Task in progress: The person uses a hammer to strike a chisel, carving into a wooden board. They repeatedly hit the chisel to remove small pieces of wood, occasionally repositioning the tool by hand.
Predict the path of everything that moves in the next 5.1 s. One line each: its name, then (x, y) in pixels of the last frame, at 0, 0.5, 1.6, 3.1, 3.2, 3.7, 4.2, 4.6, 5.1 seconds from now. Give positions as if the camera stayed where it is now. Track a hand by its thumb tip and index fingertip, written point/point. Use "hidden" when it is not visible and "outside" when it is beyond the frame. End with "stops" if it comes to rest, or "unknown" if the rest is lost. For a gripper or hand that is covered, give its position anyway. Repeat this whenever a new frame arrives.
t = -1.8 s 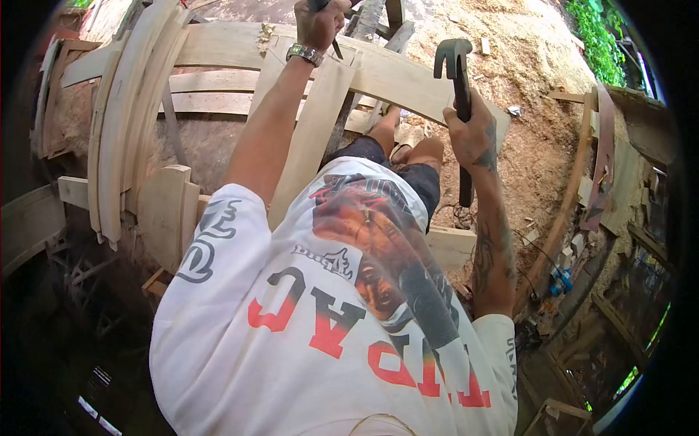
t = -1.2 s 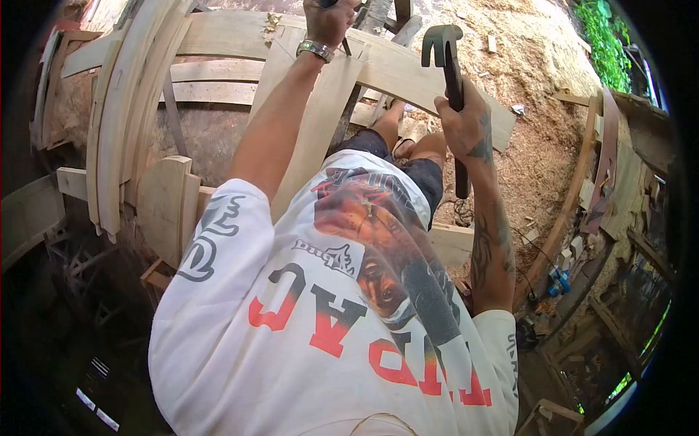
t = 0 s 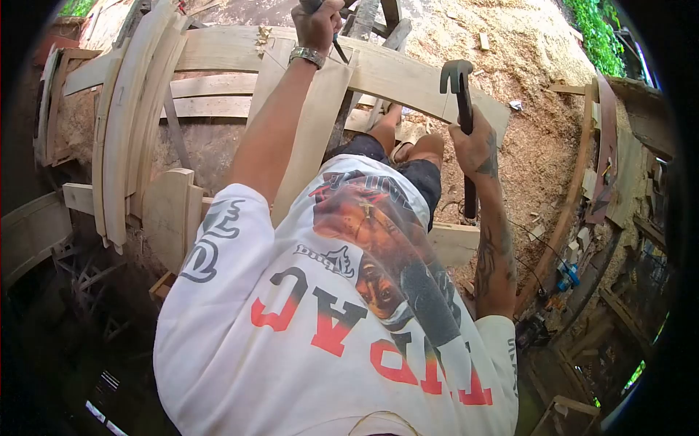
claw hammer with dark handle: (466, 125) (458, 124) (466, 104) (390, 36) (409, 41) (468, 144) (456, 134) (457, 94) (386, 36)
chisel with teal and black handle: (330, 35) (328, 37) (316, 31) (346, 30) (345, 31) (342, 38) (342, 40) (351, 57) (346, 51)
left hand: outside/(328, 13) (333, 0)/(326, 16) outside/(304, 6) (356, 12)/(361, 10) (355, 17)/(353, 22) (347, 2)/(339, 14) outside/(342, 13) (366, 9)/(358, 20) (366, 15)/(369, 7)
right hand: (456, 124)/(462, 118) (447, 122)/(452, 115) (456, 101)/(461, 93) (404, 51)/(401, 34) (419, 59)/(422, 46) (459, 142)/(465, 138) (447, 132)/(453, 127) (442, 92)/(453, 88) (413, 54)/(411, 45)

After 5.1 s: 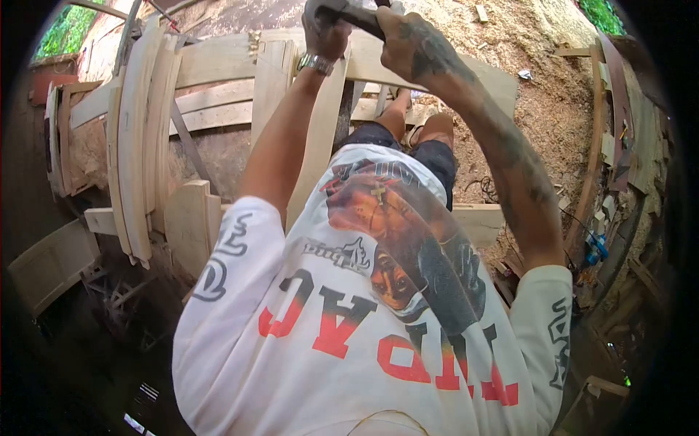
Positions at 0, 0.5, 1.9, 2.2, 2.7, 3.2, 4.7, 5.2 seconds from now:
claw hammer with dark handle: (366, 21) (476, 108) (454, 97) (452, 93) (455, 68) (418, 47) hidden (479, 105)
chisel with teal and black handle: (333, 43) (325, 38) (335, 44) (334, 45) (328, 39) (322, 33) hidden (321, 32)
left hand: (344, 3)/outside outside/(310, 17) outside/(319, 9) outside/(317, 7) (344, 3)/(340, 16) outside/(304, 12) unknown
right hand: (396, 34)/(393, 25) (466, 108)/(474, 103) (442, 96)/(451, 91) (439, 92)/(448, 87) outside (431, 63)/(431, 56) unknown

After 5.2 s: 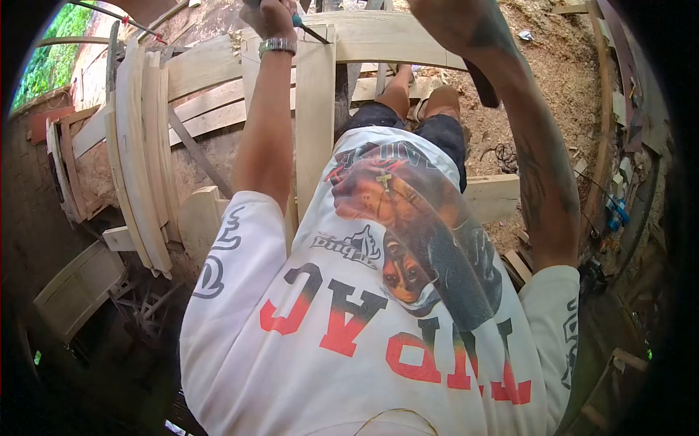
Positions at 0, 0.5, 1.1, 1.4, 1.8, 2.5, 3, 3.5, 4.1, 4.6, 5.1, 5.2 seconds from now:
claw hammer with dark handle: (476, 74) (451, 46) (463, 75) (336, 3) (445, 60) (433, 51) outside (466, 82) (440, 23) (366, 6) (479, 86) (474, 84)
chisel with teal and black handle: (297, 21) (294, 22) (322, 34) (302, 27) (276, 18) (298, 23) (306, 31) (287, 18) (294, 2) (303, 27) (275, 19) (279, 20)
left hand: outside/(277, 4) outside outside/(312, 1) outside outside outside outside outside outside/(298, 2) outside/(307, 3) outside/(256, 5) outside/(264, 1)
right hand: outside (433, 46)/(443, 36) outside outside (437, 62)/(442, 51) (422, 51)/(427, 39) (343, 7)/outside (457, 84)/(462, 74) (421, 24)/(432, 14) (385, 20)/(381, 7) (466, 84)/(472, 78) (463, 84)/(468, 78)

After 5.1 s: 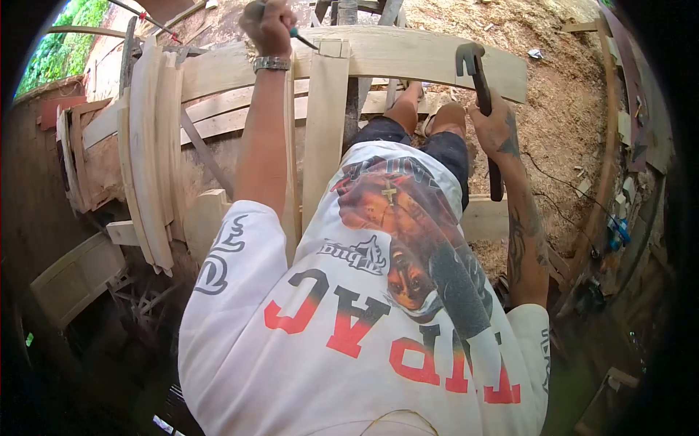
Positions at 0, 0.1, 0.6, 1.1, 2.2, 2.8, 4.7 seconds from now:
claw hammer with dark handle: (485, 107) (480, 105) (454, 62) (329, 17) (462, 88) (310, 11) hidden
chisel with teal and black handle: (292, 32) (296, 32) (310, 41) (311, 48) (299, 36) (307, 45) (296, 39)
left hand: outside/(275, 16) outside/(282, 13) outside/(302, 10) outside/(304, 9) outside/(289, 17) (291, 8)/(289, 22) (295, 2)/(292, 23)
right hand: (473, 104)/(479, 98) (470, 104)/(475, 98) (440, 61)/(446, 51) (360, 22)/(356, 16) (447, 87)/(455, 82) outside outside

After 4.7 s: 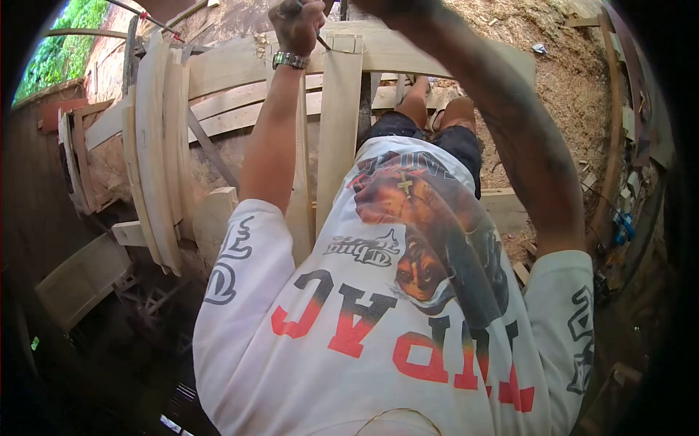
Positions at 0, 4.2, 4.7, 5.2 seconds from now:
chisel with teal and black handle: (317, 35) hidden hidden (346, 24)

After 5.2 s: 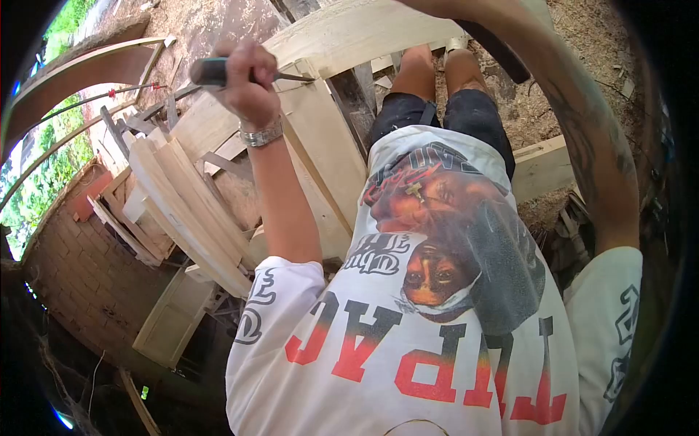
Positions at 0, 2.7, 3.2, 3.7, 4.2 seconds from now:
claw hammer with dark handle: (486, 41) hidden (465, 76) (494, 93) (506, 76)
chisel with teal and black handle: (257, 74) hidden (258, 58) (221, 53) (238, 24)

